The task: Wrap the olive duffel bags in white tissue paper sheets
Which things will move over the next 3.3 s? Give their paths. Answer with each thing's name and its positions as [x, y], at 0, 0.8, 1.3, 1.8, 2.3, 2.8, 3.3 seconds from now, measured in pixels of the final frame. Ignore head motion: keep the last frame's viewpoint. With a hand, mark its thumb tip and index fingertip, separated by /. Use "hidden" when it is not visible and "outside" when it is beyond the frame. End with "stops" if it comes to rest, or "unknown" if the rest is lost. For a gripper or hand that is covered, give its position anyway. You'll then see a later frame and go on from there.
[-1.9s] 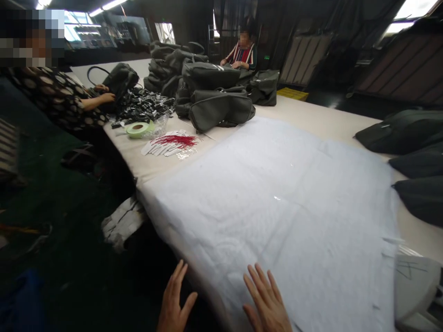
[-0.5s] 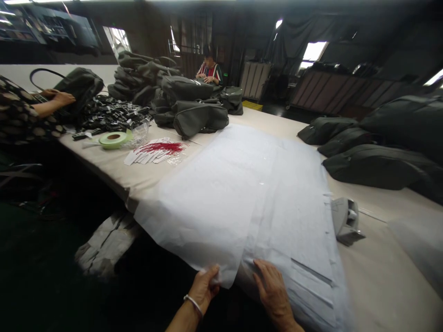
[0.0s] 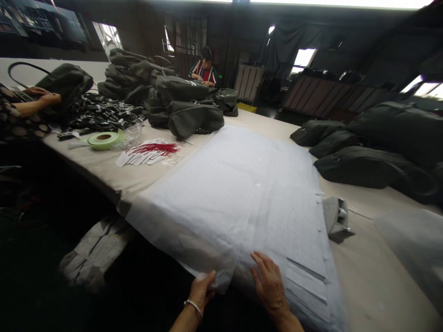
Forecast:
white tissue paper sheet: [204, 196] [215, 189] [223, 181] [222, 184] [230, 180] [223, 189] [220, 193]
left hand: [214, 269]/[212, 273] [220, 267]/[218, 247] [230, 272]/[231, 251] unknown
right hand: [252, 268]/[250, 254] [257, 199]/[259, 189] [260, 181]/[260, 176] [249, 184]/[250, 177] [253, 169]/[255, 163] [263, 267]/[262, 241] [275, 281]/[271, 254]

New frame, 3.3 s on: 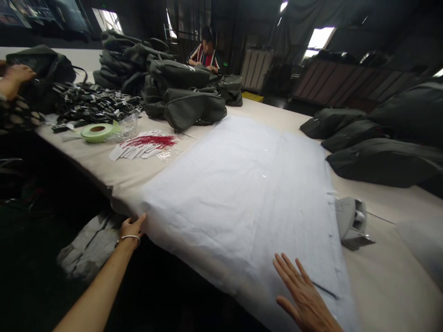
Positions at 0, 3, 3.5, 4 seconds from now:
white tissue paper sheet: [218, 189] [239, 194] [231, 195] [248, 189]
left hand: [146, 215]/[136, 215] [228, 292]/[225, 286] [231, 288]/[225, 285] [226, 289]/[227, 291]
right hand: [276, 293]/[272, 262] [359, 229]/[364, 230] [367, 239]/[370, 242] [302, 306]/[298, 295]

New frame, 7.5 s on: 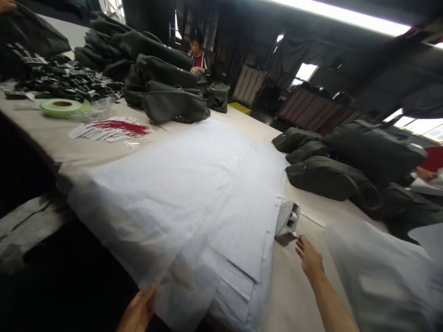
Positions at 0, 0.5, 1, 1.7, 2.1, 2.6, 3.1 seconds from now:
white tissue paper sheet: [176, 192] [199, 188] [199, 188] [192, 182] [189, 175] stops

